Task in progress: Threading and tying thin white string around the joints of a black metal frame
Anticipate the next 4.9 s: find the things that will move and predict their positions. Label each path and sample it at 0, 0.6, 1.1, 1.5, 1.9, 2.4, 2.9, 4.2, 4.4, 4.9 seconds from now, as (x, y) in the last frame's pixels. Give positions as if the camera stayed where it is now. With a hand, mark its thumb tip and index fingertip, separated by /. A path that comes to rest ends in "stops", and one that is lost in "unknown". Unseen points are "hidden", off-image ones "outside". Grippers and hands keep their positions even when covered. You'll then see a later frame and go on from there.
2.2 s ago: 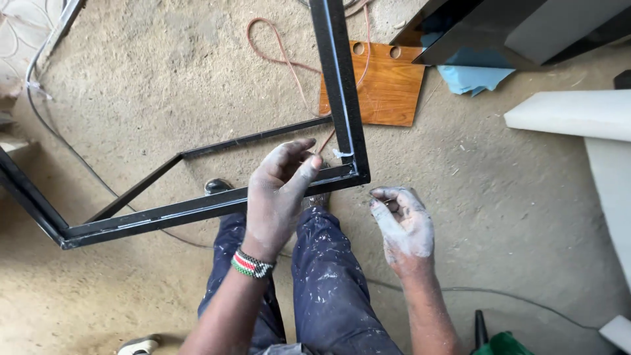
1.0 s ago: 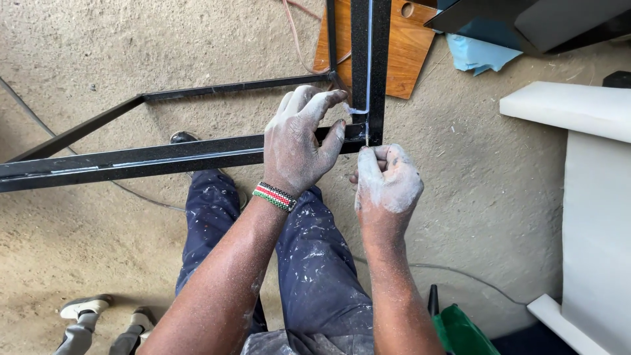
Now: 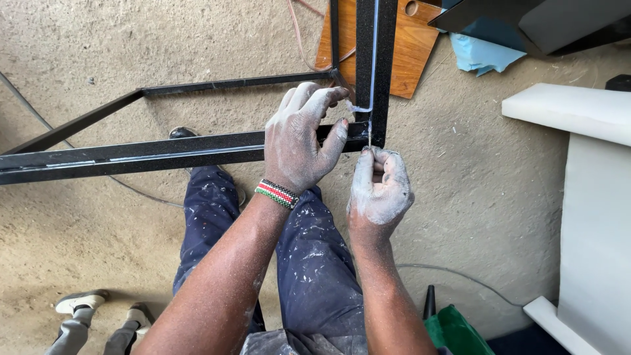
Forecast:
thin small stick: (370, 139) (369, 138) (369, 130) (369, 115) (381, 118) (386, 124) (364, 103) (379, 137) (369, 129) (372, 112)
thin white string: (360, 108) (360, 108) (360, 108) (356, 110) (361, 98) (369, 80) (337, 86) (347, 65) (348, 60) (332, 37)
left hand: (345, 124)/(347, 93) (345, 114)/(343, 93) (346, 123)/(345, 92) (348, 126)/(349, 91) (370, 117)/(381, 101) (357, 88)/(351, 75) (324, 124)/(317, 112) (337, 83)/(337, 82) (336, 79)/(333, 78) (335, 55)/(330, 60)
right hand: (370, 149)/(369, 156) (370, 148)/(371, 153) (367, 137)/(370, 144) (366, 121)/(369, 127) (378, 121)/(386, 123) (390, 144)/(398, 140) (366, 122)/(371, 125) (376, 150)/(398, 138) (371, 137)/(377, 135) (369, 122)/(376, 127)

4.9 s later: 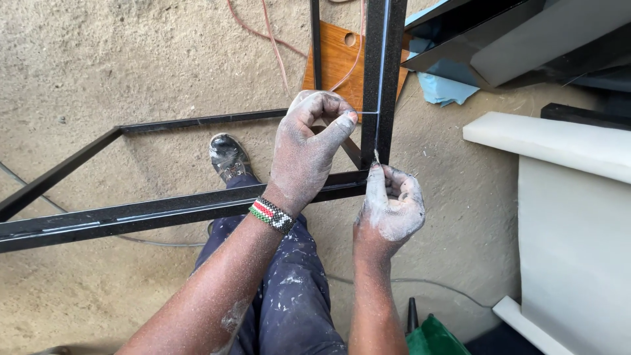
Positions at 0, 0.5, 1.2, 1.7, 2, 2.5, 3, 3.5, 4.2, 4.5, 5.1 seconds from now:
thin small stick: (377, 158) (379, 114) (373, 135) (380, 123) (387, 99) (386, 102) (383, 88) (381, 90) (385, 102) (389, 78) hidden
thin white string: (365, 112) (351, 105) (371, 106) (378, 106) (377, 95) (379, 88) (363, 73) (357, 84) (384, 68) (371, 57) (352, 53)
left hand: (356, 118)/(349, 121) (332, 111)/(330, 114) (364, 115)/(359, 99) (364, 114)/(363, 109) (358, 111)/(359, 97) (367, 102)/(363, 99) (346, 81)/(338, 73) (325, 51)/(324, 52) (371, 80)/(364, 73) (362, 69)/(346, 66) (328, 76)/(324, 73)
right hand: (375, 166)/(381, 170) (375, 121)/(383, 127) (370, 143)/(381, 149) (373, 133)/(382, 141) (384, 110)/(391, 115) (383, 114)/(397, 119) (384, 104)/(385, 108) (382, 105)/(389, 112) (385, 116)/(392, 123) (389, 90)/(394, 96) (394, 112)/(398, 92)

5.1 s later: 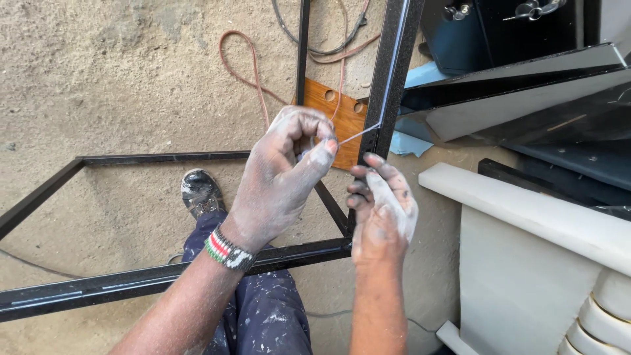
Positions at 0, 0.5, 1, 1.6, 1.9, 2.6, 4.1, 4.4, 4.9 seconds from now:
thin small stick: hidden hidden (358, 174) (386, 156) (383, 145) (420, 86) hidden (373, 71) (368, 61)
thin white string: (355, 136) (343, 153) (353, 150) (358, 112) (370, 106) (391, 109) (333, 109) (265, 122) (271, 104)
left hand: (332, 150)/(328, 147) (308, 157)/(307, 160) (348, 134)/(343, 144) (346, 123)/(344, 130) (349, 89)/(347, 104) (368, 132)/(360, 113) (328, 134)/(323, 119) (252, 145)/(254, 135) (221, 142)/(226, 136)
right hand: (372, 175)/(374, 157) (370, 154)/(365, 155) (365, 188)/(367, 183) (378, 168)/(388, 159) (380, 156)/(385, 159) (417, 99)/(422, 101) (383, 74)/(388, 49) (378, 87)/(370, 63) (328, 76)/(332, 69)

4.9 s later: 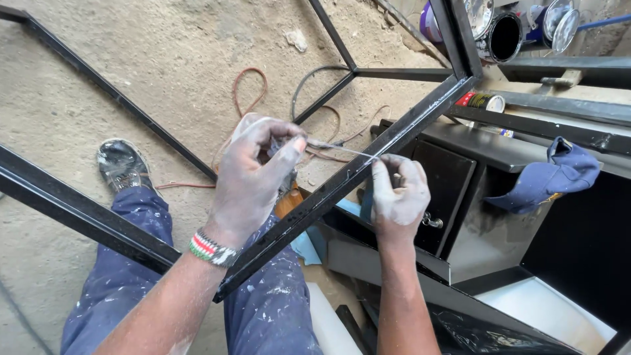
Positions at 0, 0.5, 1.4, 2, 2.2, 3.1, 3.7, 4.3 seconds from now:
thin small stick: (413, 181) (435, 177) hidden hidden (348, 179) (379, 153) hidden hidden
thin white string: (340, 149) (387, 146) (322, 120) (313, 141) (315, 142) (325, 146) (317, 174) (325, 238)
left hand: (300, 143)/(302, 142) (370, 147)/(369, 147) (322, 133)/(326, 125) (319, 152)/(308, 152) (327, 151)/(311, 173) (324, 154)/(322, 148) (304, 170)/(311, 165) (297, 222)/(309, 199)
right hand: (377, 165)/(380, 163) (392, 159)/(424, 145) (379, 165)/(364, 148) (362, 171)/(361, 169) (355, 176)/(359, 175) (379, 167)/(375, 156) (351, 206)/(356, 199) (345, 273)/(354, 256)

